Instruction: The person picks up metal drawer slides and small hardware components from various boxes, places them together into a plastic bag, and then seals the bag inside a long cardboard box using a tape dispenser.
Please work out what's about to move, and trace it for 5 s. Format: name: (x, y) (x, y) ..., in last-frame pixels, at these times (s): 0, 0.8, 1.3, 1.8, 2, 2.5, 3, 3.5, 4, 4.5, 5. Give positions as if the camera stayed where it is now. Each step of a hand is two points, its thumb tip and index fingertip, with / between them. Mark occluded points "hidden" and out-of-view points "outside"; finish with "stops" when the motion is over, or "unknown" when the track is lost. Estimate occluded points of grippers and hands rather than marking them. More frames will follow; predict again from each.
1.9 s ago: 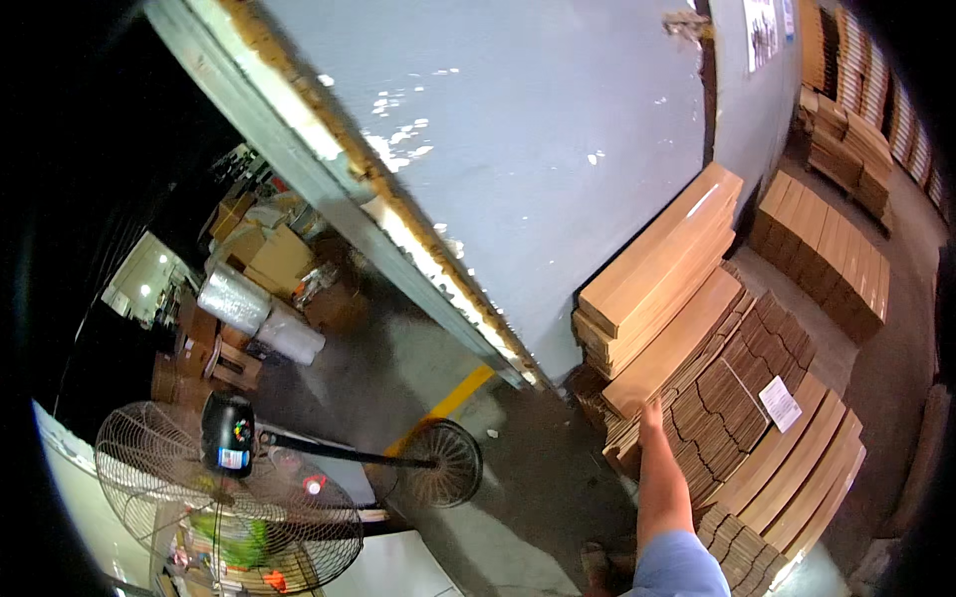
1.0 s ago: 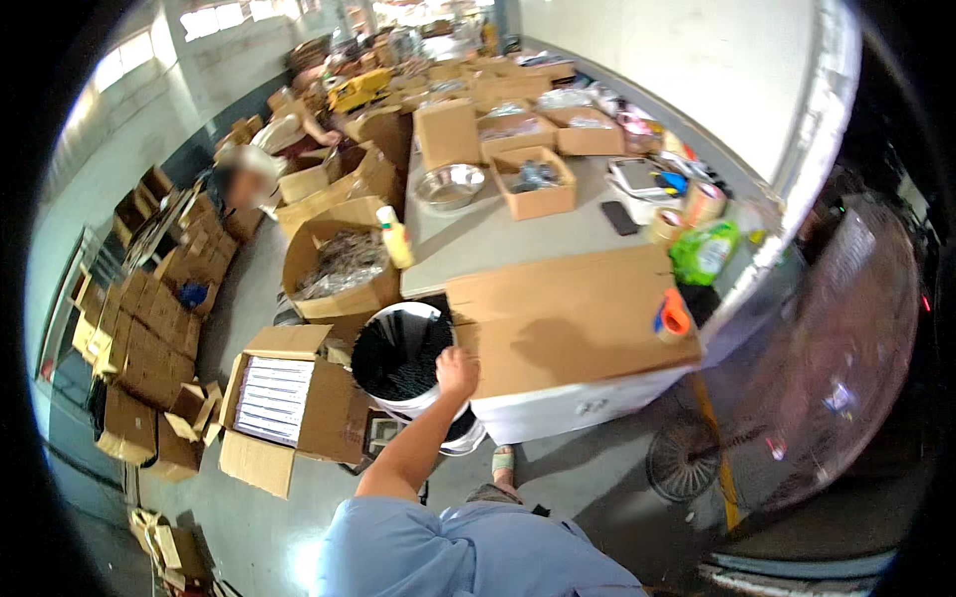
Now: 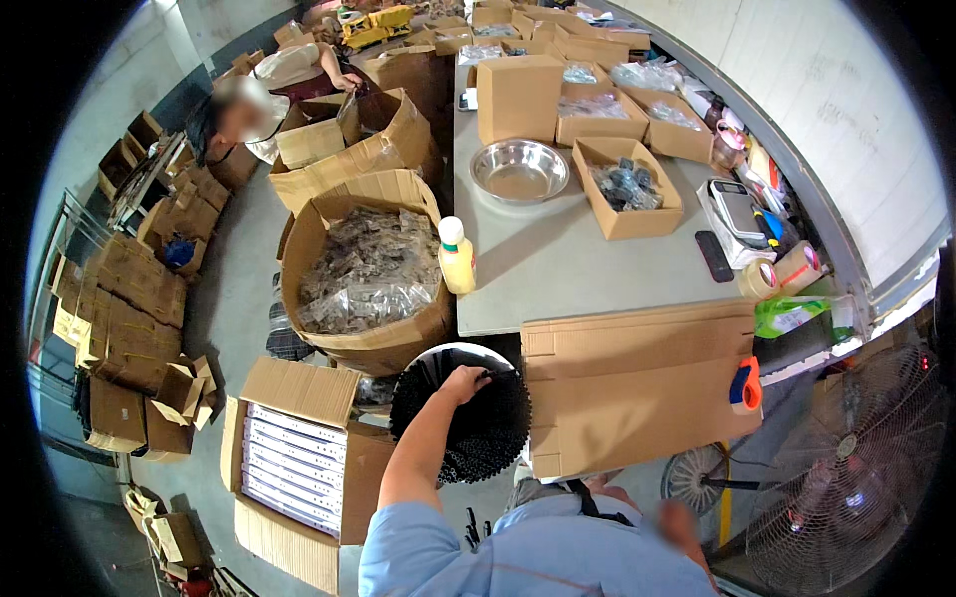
bunch of black rods: hidden hidden (463, 407) (597, 392) (593, 394) (624, 379) (636, 381) (641, 390) (643, 377) (666, 373) (651, 378)
white metal drawer slide: hidden hidden hidden hidden hidden hidden hidden hidden (311, 409) (612, 379) (600, 381)
orange and blue tape dispenser: (745, 385) (745, 385) (745, 385) (745, 385) (745, 385) (745, 385) (745, 385) (745, 385) (745, 385) (745, 385) (728, 313)
left hand: (490, 381)/(487, 373) (448, 418)/(465, 409) (470, 407)/(473, 398) (670, 397)/(669, 373) (677, 396)/(682, 349) (420, 411)/(398, 399) (328, 422)/(302, 413) (321, 424)/(301, 423) (340, 432)/(337, 434) (580, 398)/(573, 374) (557, 399)/(542, 379)
right hand: (659, 512)/(661, 511) (670, 454)/(671, 447) (658, 457)/(659, 449) (680, 386)/(682, 371) (682, 382)/(683, 387) (695, 359)/(699, 356) (654, 388)/(664, 362) (623, 425)/(632, 385) (628, 390)/(646, 354) (684, 389)/(697, 367) (719, 340)/(720, 327)

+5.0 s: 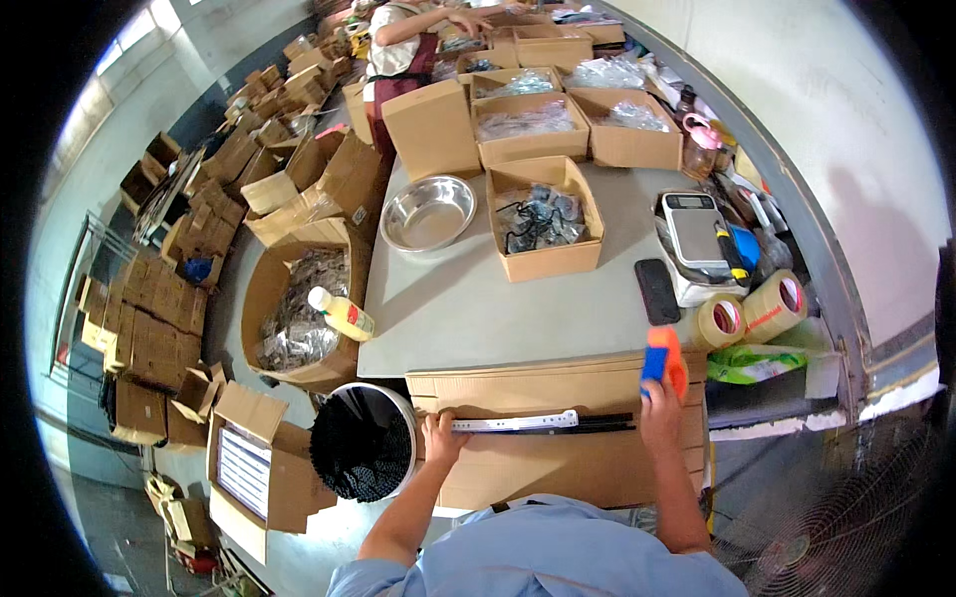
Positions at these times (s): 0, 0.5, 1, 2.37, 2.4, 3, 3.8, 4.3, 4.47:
orange and blue tape dispenser: (663, 366) (621, 311) stops
bunch of black wire hooks: (524, 224) (524, 224) (524, 224) (522, 209) (517, 206) (493, 245) (529, 249) (518, 240) (521, 224)
bag of black plastic parts: hidden hidden hidden (566, 221) (566, 221) (545, 214) (616, 222) (627, 428) (642, 421)
left hand: (468, 436)/(452, 416) (466, 435)/(449, 414) (486, 405)/(468, 371) (524, 215)/(519, 212) (519, 211)/(513, 211) (482, 227)/(482, 230) (550, 243)/(540, 251) (527, 232)/(525, 236) (527, 209)/(527, 216)
right hand: (644, 399)/(646, 384) (626, 417)/(641, 397) (612, 332)/(614, 311) (604, 439)/(615, 435) (603, 440)/(616, 433) (536, 227)/(550, 219) (655, 223)/(648, 214) (642, 420)/(640, 424) (647, 388)/(649, 386)

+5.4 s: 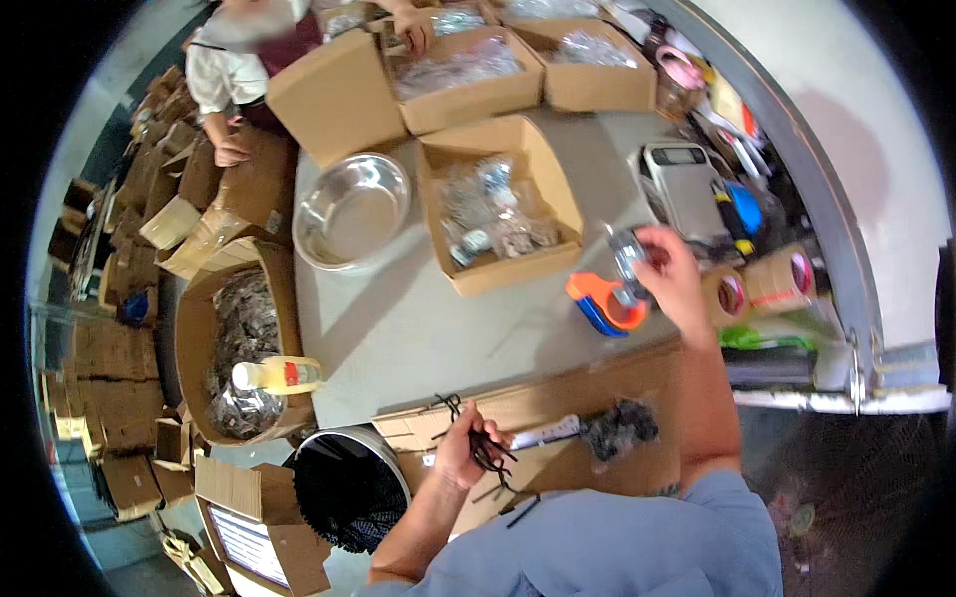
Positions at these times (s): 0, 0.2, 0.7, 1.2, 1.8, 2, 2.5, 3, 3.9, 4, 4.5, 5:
bunch of black wire hooks: (484, 451) (514, 472) (566, 561) (572, 582) (573, 572) (599, 595) (578, 570) (584, 576) (584, 588) (590, 593) outside (596, 570)
small bag of metal fittings: (630, 261) (688, 386) (599, 445) (594, 443) (584, 456) (590, 475) (603, 452) stops
left hand: (467, 403)/(476, 427) (494, 413)/(493, 424) (543, 485)/(540, 464) (553, 500)/(545, 467) (575, 462)/(546, 433) (597, 482)/(573, 446) (566, 457)/(551, 451) (565, 476)/(568, 467) (544, 465)/(550, 454) (540, 466)/(548, 455) (553, 469)/(558, 460) (580, 494)/(583, 478)
right hand: (636, 264)/(637, 236) (685, 391)/(693, 373) (596, 444)/(601, 419) (586, 443)/(584, 421) (577, 444)/(586, 421) (588, 449)/(596, 434) (582, 413)/(597, 415) (552, 457)/(543, 465) (558, 466)/(556, 466) (571, 461)/(569, 462) (568, 468)/(561, 468) (566, 447)/(546, 454)

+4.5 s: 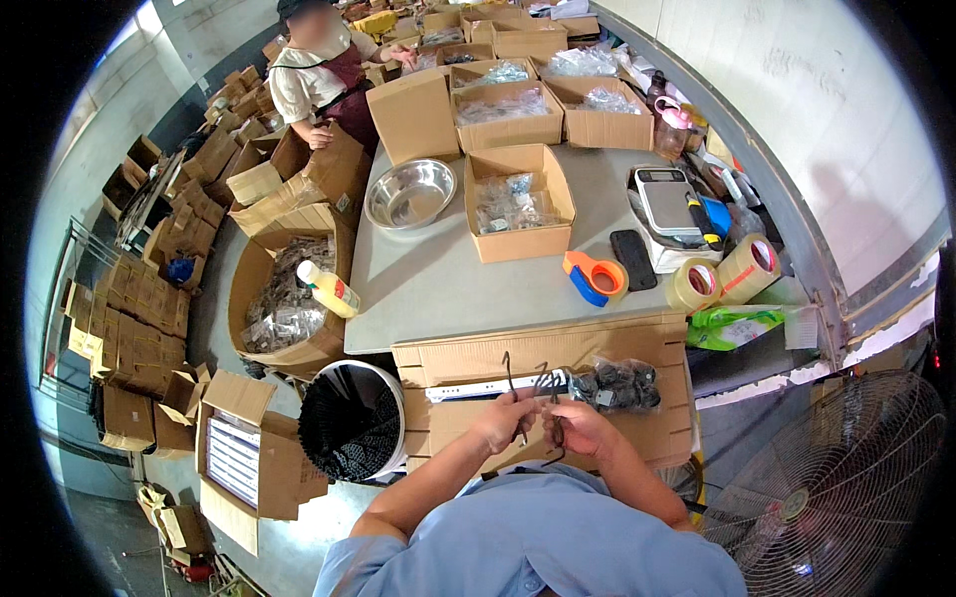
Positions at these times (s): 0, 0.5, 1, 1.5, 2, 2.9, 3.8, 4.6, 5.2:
bunch of black wire hooks: (535, 409) (549, 411) (613, 359) (623, 374) (602, 372) (523, 362) stops
open cardboard tray: (518, 203) (518, 203) (518, 203) (518, 203) (513, 197) (484, 345) (521, 208) stops
clear bag of metal brackets: (533, 218) (533, 218) (533, 218) (533, 218) (533, 218) (533, 218) (533, 218) (536, 405) (561, 384)
clear bags of small hardware: (503, 201) (503, 201) (503, 201) (503, 201) (503, 201) (503, 201) (480, 406) (473, 408) (470, 403)
left hand: (535, 401)/(541, 398) (559, 434)/(563, 423) (518, 448)/(526, 415) (480, 475)/(523, 445) (491, 432)/(484, 385) (495, 440)/(492, 401) (497, 445)/(488, 408) (496, 443)/(488, 392) (513, 440)/(511, 394)
right hand: (549, 405)/(543, 406) (552, 400)/(534, 404) (601, 377)/(611, 380) (620, 407)/(617, 388) (533, 221)/(527, 235) (561, 394)/(565, 356) (548, 243)/(553, 247) (522, 425)/(527, 418) (579, 370)/(574, 366)

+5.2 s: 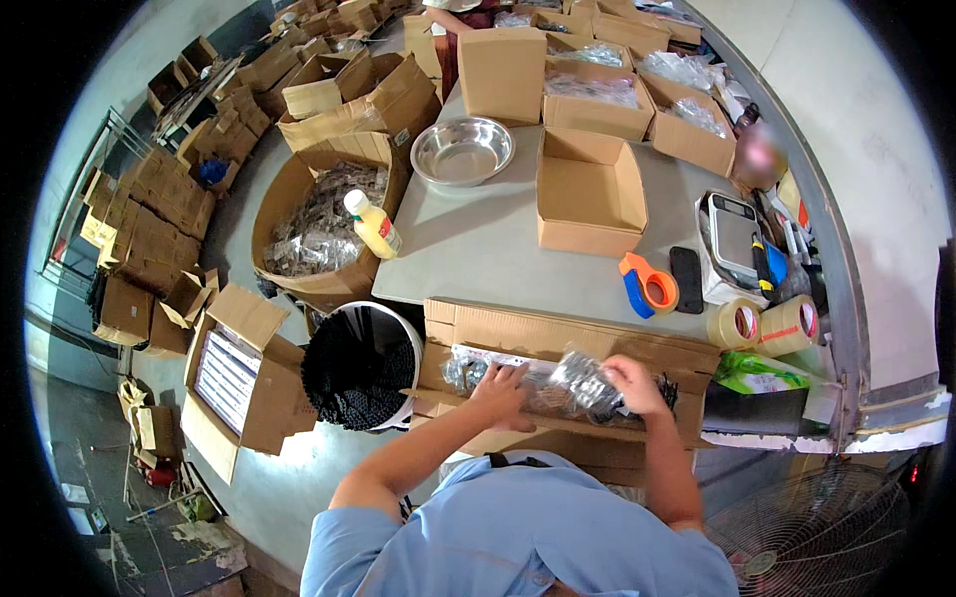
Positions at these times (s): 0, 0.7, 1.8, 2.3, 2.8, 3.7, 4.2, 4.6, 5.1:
long folding cardboard box: (565, 385) (564, 383) (570, 396) (556, 395) (556, 399) (575, 399) (562, 397) (554, 391) (533, 390)
orange and blue tape dispenser: (648, 285) (648, 285) (648, 285) (647, 272) (657, 369) (625, 471) (591, 502) (500, 361) (487, 457)
clear bag of metal brackets: (586, 384) (597, 401) hidden hidden hidden hidden hidden hidden hidden
left hand: (522, 427)/(532, 380) (530, 434)/(561, 400) (558, 428)/(575, 386) (598, 437)/(621, 408) (598, 436)/(620, 408) (623, 432)/(636, 401) (599, 428)/(635, 400) (476, 403)/(496, 379) (477, 405)/(495, 378)
right hand: (607, 375)/(603, 370) (597, 357)/(613, 336) (590, 407)/(606, 386) (624, 300)/(628, 284) (655, 364)/(652, 362) (628, 455)/(631, 447) (591, 492)/(602, 479) (507, 355)/(515, 345) (494, 439)/(503, 425)

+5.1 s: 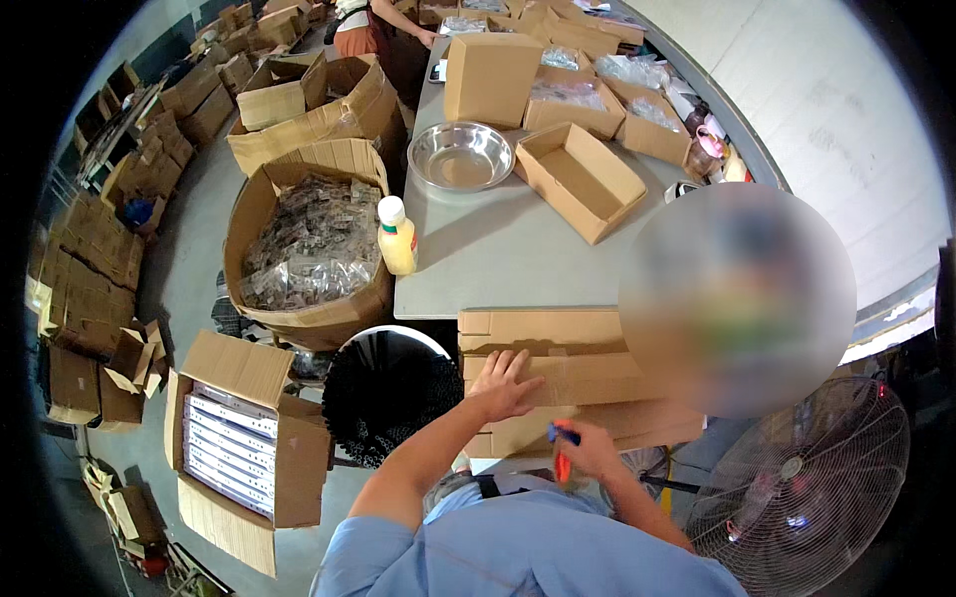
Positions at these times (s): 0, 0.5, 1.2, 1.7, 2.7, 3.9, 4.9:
long folding cardboard box: (583, 379) (600, 377) (590, 380) (587, 387) (603, 380) (603, 394) (602, 390)
orange and blue tape dispenser: (563, 451) (633, 377) (645, 385) (645, 385) (650, 376) (550, 379) (581, 390)
left hand: (530, 406)/(541, 376) (565, 403)/(581, 362) (525, 372)/(477, 390) (513, 385)/(483, 396) (511, 389)/(492, 381) (505, 383)/(510, 384) (493, 384)/(498, 391)
right hand: (563, 433)/(563, 418) (613, 399)/(621, 381) (493, 373)/(474, 367) (494, 388)/(489, 381) (623, 407)/(630, 386) (572, 367)/(552, 358) (605, 401)/(582, 380)

